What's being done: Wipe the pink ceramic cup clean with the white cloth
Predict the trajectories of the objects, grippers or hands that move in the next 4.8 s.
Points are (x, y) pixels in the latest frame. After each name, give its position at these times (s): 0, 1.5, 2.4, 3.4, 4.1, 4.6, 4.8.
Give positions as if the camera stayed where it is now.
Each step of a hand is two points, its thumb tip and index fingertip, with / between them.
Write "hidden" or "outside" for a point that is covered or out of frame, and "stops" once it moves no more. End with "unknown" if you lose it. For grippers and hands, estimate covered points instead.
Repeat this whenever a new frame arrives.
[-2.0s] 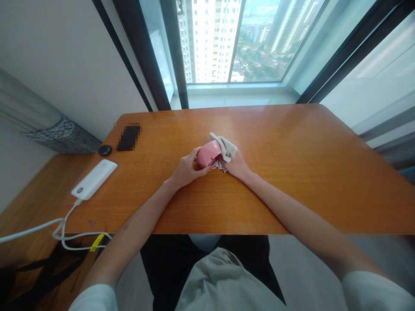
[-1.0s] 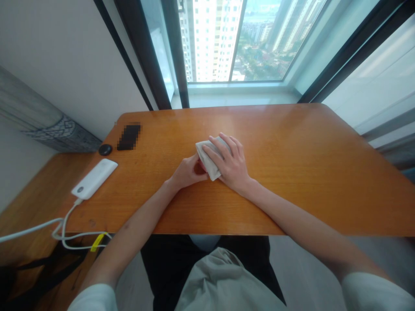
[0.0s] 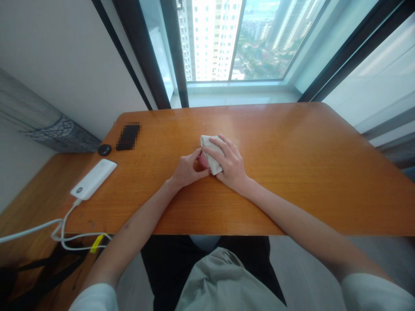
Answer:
pink ceramic cup: (204, 161) (208, 158) (208, 157) (210, 155) (208, 160) (200, 164) (205, 163)
white cloth: (211, 154) (219, 150) (219, 149) (226, 150) (217, 151) (210, 159) (212, 157)
right hand: (211, 162)/(201, 148) (218, 159)/(211, 141) (219, 158)/(212, 140) (219, 158)/(216, 138) (213, 159)/(207, 145) (208, 165)/(198, 155) (209, 164)/(203, 148)

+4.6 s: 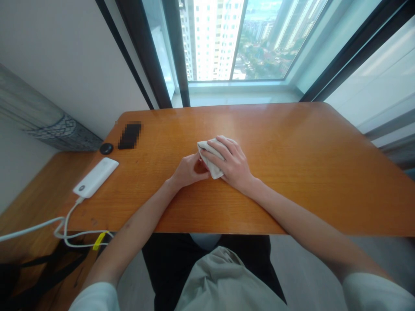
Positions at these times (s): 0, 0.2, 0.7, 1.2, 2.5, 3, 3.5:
pink ceramic cup: (202, 163) (206, 162) (211, 155) (206, 162) (211, 151) (208, 150) (212, 158)
white cloth: (212, 158) (214, 156) (227, 149) (216, 152) (232, 148) stops
left hand: (212, 172)/(206, 162) (213, 170)/(206, 162) (214, 168)/(208, 152) (213, 171)/(208, 156) (204, 154)/(204, 149) (199, 149)/(204, 149) (203, 153)/(211, 152)
right hand: (209, 164)/(200, 153) (211, 163)/(205, 147) (221, 155)/(216, 138) (213, 161)/(206, 146) (227, 148)/(211, 148) unknown

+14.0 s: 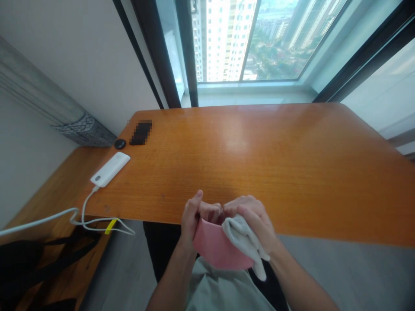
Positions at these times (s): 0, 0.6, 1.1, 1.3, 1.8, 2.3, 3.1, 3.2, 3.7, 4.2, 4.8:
pink ceramic cup: (220, 245) (222, 205) (219, 212) (216, 222) (217, 219) (214, 252) (203, 242) (207, 231) (195, 235) (219, 213) (194, 227)
white cloth: (246, 242) (227, 235) (219, 215) (226, 237) (225, 232) (245, 249) (235, 270) (230, 254) (225, 256) (228, 250) (227, 243)
left hand: (202, 189)/(197, 227) (212, 195)/(220, 229) (208, 184)/(211, 219) (200, 184)/(205, 227) (203, 185)/(207, 229) (189, 180)/(194, 221) (195, 182)/(193, 231) (195, 180)/(195, 222) (198, 177)/(190, 222) (206, 194)/(205, 235) (205, 179)/(196, 215)
right hand: (235, 204)/(250, 229) (230, 211)/(233, 236) (220, 197)/(225, 219) (228, 207)/(237, 231) (228, 205)/(235, 231) (241, 214)/(245, 238) (253, 240)/(255, 254) (235, 218)/(242, 240) (247, 218)/(250, 240) (237, 221)/(232, 243) (253, 192)/(249, 216)

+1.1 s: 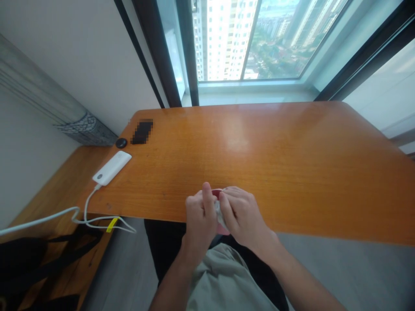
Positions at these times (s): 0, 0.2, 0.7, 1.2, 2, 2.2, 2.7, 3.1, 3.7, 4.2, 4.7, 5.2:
pink ceramic cup: (219, 210) (216, 220) (217, 216) (214, 249) (203, 239) (207, 228) (195, 232) (219, 210) (194, 225) (206, 173) (203, 164) (201, 163)
white cloth: (219, 213) (225, 234) (225, 230) (244, 246) (234, 265) (230, 250) (225, 253) (227, 247) (226, 240) (240, 203) (248, 179) (249, 212)
left hand: (208, 183)/(211, 217) (200, 182)/(205, 225) (203, 184)/(207, 226) (190, 179)/(194, 219) (196, 180)/(193, 229) (195, 178)/(196, 220) (198, 175)/(190, 220) (206, 191)/(205, 232) (205, 177)/(196, 213) (196, 161)/(197, 185) (201, 160)/(198, 174) (261, 202)/(261, 170)
right hand: (220, 195)/(225, 217) (227, 204)/(237, 228) (227, 203)/(235, 228) (241, 211)/(244, 235) (252, 237)/(254, 251) (235, 215)/(242, 237) (246, 215)/(250, 237) (237, 218)/(231, 239) (253, 189)/(249, 214) unknown

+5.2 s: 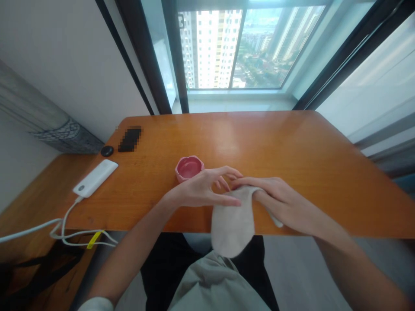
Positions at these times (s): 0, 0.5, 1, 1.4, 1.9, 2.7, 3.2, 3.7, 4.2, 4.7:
white cloth: (235, 218) (262, 172) (282, 148) (264, 150) (250, 191) (257, 178) (264, 174) (248, 182) (232, 190) (229, 189)
left hand: (244, 207)/(245, 176) (272, 191)/(260, 160) (251, 163)/(251, 144) (243, 185)/(252, 183) (228, 223)/(231, 225) (226, 226)/(243, 225) (203, 216)/(214, 212) (207, 211)/(215, 205) (226, 212)/(236, 199) (216, 217)/(219, 198)
right hand: (251, 187)/(233, 186) (281, 163)/(275, 165) (286, 120)/(287, 129) (310, 149)/(293, 144) (242, 238)/(231, 219) (261, 176)/(280, 153) (257, 180)/(249, 169) unknown

